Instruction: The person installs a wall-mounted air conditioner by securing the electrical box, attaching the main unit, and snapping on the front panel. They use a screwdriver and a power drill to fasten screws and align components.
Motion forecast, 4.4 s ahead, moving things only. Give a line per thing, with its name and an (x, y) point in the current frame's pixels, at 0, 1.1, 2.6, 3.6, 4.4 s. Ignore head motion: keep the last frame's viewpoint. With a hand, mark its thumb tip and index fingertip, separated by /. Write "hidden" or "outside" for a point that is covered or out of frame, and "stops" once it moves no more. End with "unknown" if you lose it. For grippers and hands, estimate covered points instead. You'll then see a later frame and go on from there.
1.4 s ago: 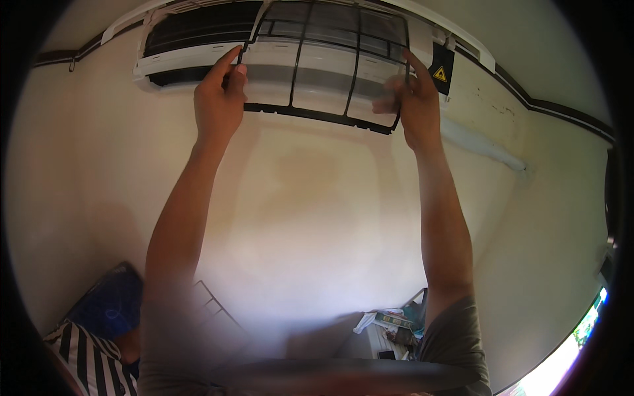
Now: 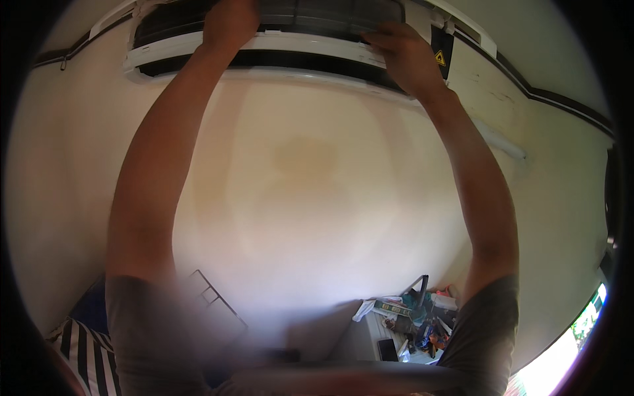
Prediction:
black-framed mesh air filter: (206, 315) (198, 288) (155, 67) (159, 67) (169, 61)
left hand: outside (201, 239)/(202, 229) (115, 77)/(115, 64) (115, 80)/(116, 61) (129, 63)/(134, 45)
right hand: (378, 47)/(366, 34) (246, 274)/(251, 251) (214, 72)/(208, 83) (216, 77)/(208, 88) (221, 63)/(216, 72)

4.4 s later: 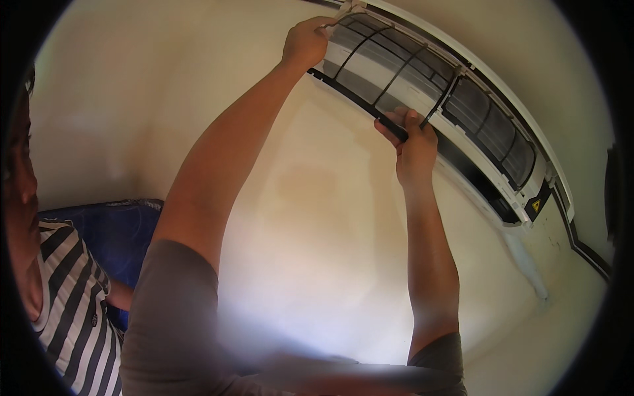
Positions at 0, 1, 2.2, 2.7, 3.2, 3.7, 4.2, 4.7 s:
black-framed mesh air filter: (384, 71) (401, 56) (408, 63) stops
black electrical cover with yellow warning triangle: (538, 203) (538, 203) (538, 203) (538, 203) (538, 203) (540, 199) (535, 198) (531, 192)
left hand: (321, 32)/(335, 21) (349, 21)/(346, 13) (304, 11)/(309, 2) unknown
right hand: (418, 110)/(402, 111) (421, 87)/(418, 81) (453, 175)/(452, 165) (571, 191)/(564, 188) (546, 195)/(544, 189) (529, 188)/(531, 182) (520, 199)/(518, 189) (520, 200)/(518, 194)

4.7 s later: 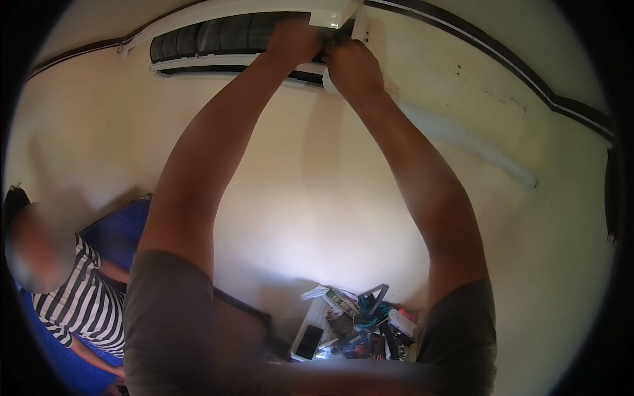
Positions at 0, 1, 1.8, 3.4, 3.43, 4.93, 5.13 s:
black electrical cover with yellow warning triangle: (330, 40) (334, 43) (300, 327) (286, 340) (284, 346) (307, 380) (293, 377)
left hand: (321, 37)/(321, 30) (316, 40)/(321, 32) (294, 342)/(293, 337) (267, 344)/(273, 344) (267, 352)/(271, 353) (306, 379)/(307, 377) (290, 374)/(293, 373)
right hand: (333, 56)/(331, 52) (323, 64)/(331, 51) (299, 340)/(298, 336) (272, 356)/(280, 343) (273, 363)/(280, 350) (351, 384)/(357, 377) (352, 370)/(369, 354)

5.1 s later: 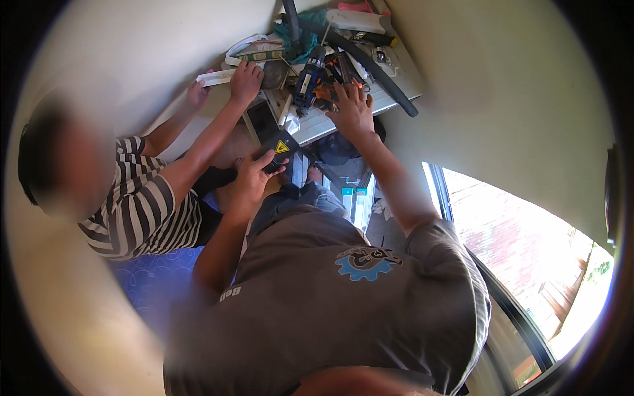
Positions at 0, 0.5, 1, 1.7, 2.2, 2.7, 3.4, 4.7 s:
black electrical cover with yellow warning triangle: (278, 150) (264, 157) (271, 161) (343, 132) (319, 128) (308, 118) hidden (215, 77)
blue and orange cordless drill: (315, 85) (326, 86) (429, 78) (410, 165) (397, 130) (408, 150) (404, 167) (333, 83)
left hand: (270, 152)/(276, 146) (254, 161)/(263, 155) (257, 157)/(260, 151) (335, 111)/(335, 113) (326, 97)/(323, 88) (331, 98)/(325, 96) (341, 88)/(339, 90) (194, 55)/(205, 41)
right hand: (331, 111)/(338, 87) (349, 100)/(352, 82) (417, 100)/(413, 98) (395, 177)/(398, 168) (381, 145)/(386, 134) (390, 163)/(395, 150) (392, 175)/(398, 166) (320, 115)/(326, 103)

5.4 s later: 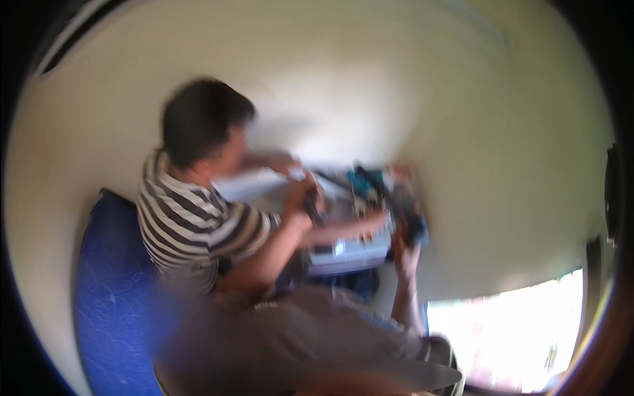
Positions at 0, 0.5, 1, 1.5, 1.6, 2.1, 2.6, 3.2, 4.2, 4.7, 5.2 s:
black electrical cover with yellow warning triangle: (311, 204) (298, 218) (295, 222) (355, 152) (362, 134) outside outside outside outside hidden hidden
blue and orange cordless drill: (408, 216) (404, 202) (396, 200) (395, 203) (394, 204) (393, 207) (393, 207) (393, 207) (393, 207) (393, 207) (395, 201)
left hand: (309, 177)/(310, 181) (292, 184)/(299, 193) (283, 191)/(295, 202) (316, 139)/(322, 141) (319, 118)/(325, 120) outside outside outside outside unknown
right hand: (395, 235)/(398, 223) (404, 212)/(412, 201) (394, 209)/(402, 200) (357, 161)/(372, 138) (363, 142)/(380, 116) (311, 13)/outside outside outside outside (404, 225)/(414, 219) (391, 213)/(394, 209)

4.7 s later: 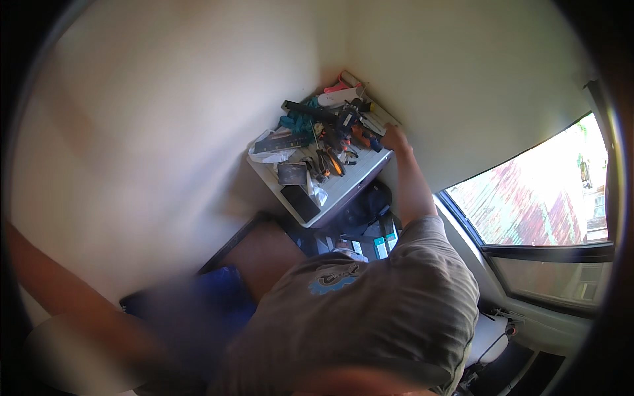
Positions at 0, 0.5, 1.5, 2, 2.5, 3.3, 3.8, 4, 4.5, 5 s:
right hand: (376, 137)/(384, 123) (356, 133)/(356, 126) (66, 143)/(70, 142) (57, 135)/(66, 140) (63, 95)/(55, 70) unknown

